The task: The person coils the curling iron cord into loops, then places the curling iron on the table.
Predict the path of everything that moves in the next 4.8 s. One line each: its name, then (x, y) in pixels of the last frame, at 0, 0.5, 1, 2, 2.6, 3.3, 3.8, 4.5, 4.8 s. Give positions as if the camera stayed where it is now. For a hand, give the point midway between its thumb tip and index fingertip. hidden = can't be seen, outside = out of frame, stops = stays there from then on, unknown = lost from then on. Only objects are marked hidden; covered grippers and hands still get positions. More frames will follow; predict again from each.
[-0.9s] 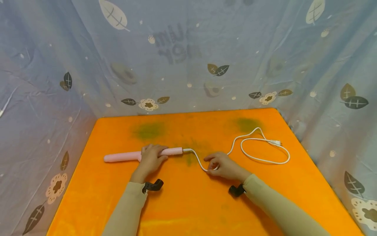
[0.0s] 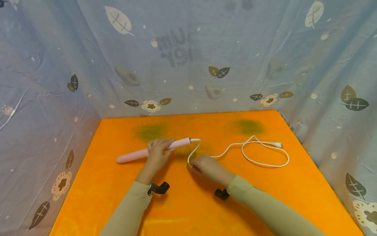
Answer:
pink curling iron with white cord: (154, 151) (158, 157) (159, 157) (158, 153) (160, 158) (161, 160) (160, 158) (158, 151) (158, 151)
left hand: (176, 146) (181, 158) (180, 159) (181, 150) (184, 159) (183, 162) (182, 159) (178, 147) (180, 147)
right hand: (194, 169) (187, 157) (195, 147) (192, 166) (191, 157) (197, 142) (202, 146) (200, 162) (200, 169)

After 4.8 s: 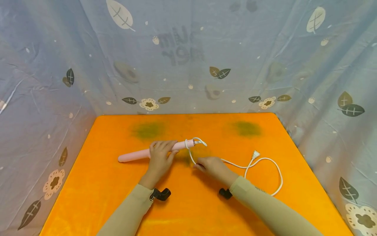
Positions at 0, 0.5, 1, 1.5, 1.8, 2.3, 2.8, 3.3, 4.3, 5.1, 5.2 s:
pink curling iron with white cord: (157, 151) (157, 151) (157, 155) (159, 159) (160, 160) (160, 159) (158, 154) (157, 152) (157, 155) (160, 161) (160, 161)
left hand: (178, 147) (180, 148) (181, 152) (183, 160) (183, 162) (182, 160) (179, 152) (180, 149) (181, 152) (183, 161) (184, 162)
right hand: (198, 169) (196, 170) (193, 160) (196, 151) (196, 149) (196, 147) (194, 153) (194, 165) (196, 173) (194, 153) (196, 151)

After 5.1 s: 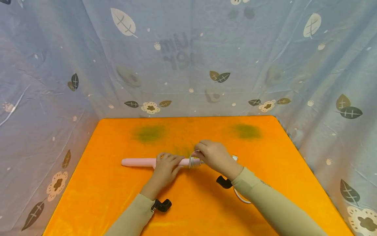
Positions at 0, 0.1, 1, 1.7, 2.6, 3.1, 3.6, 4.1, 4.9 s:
left hand: (184, 163) (185, 164) (183, 166) (183, 159) (182, 153) (181, 153) (181, 157) (184, 163) (184, 165)
right hand: (195, 155) (197, 152) (197, 148) (198, 159) (197, 169) (194, 175) (192, 172) (191, 162) (192, 158)

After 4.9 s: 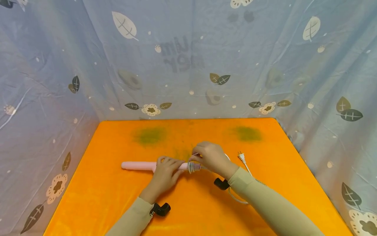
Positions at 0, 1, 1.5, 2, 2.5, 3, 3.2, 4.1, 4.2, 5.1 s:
pink curling iron with white cord: (161, 167) (160, 159) (158, 156) (162, 162) (163, 164) (162, 163) (162, 161) (157, 153) (156, 153) (160, 158)
left hand: (185, 167) (184, 156) (182, 150) (187, 161) (189, 162) (183, 161) (182, 160) (175, 145) (174, 144) (180, 152)
right hand: (192, 160) (182, 159) (182, 177) (184, 151) (194, 145) (198, 149) (199, 156) (204, 172) (205, 174) (185, 177)

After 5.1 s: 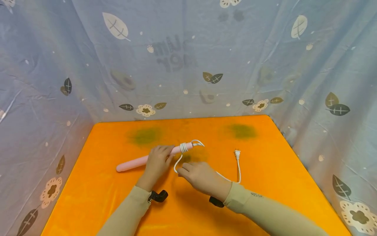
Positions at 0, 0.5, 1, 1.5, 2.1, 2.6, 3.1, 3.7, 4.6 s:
pink curling iron with white cord: (155, 157) (158, 163) (163, 168) (162, 167) (160, 162) (158, 159) (155, 155) stops
left hand: (175, 151) (180, 159) (184, 168) (182, 167) (179, 160) (176, 154) (173, 148) stops
right hand: (180, 175) (185, 155) (194, 143) (198, 142) (198, 156) (191, 169) (187, 170) (184, 182) (183, 188)

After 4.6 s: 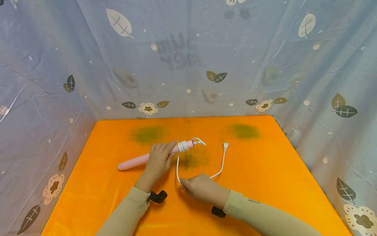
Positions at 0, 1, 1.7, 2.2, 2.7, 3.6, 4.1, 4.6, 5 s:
pink curling iron with white cord: (156, 156) (161, 163) (169, 171) (166, 165) (166, 163) (160, 157) (159, 156) (161, 160) (162, 162)
left hand: (176, 149) (183, 163) (190, 174) (184, 166) (183, 163) (178, 155) (177, 153) (181, 157) (182, 161)
right hand: (185, 188) (192, 152) (197, 146) (205, 150) (208, 149) (194, 180) (190, 178) (186, 171) (190, 164)

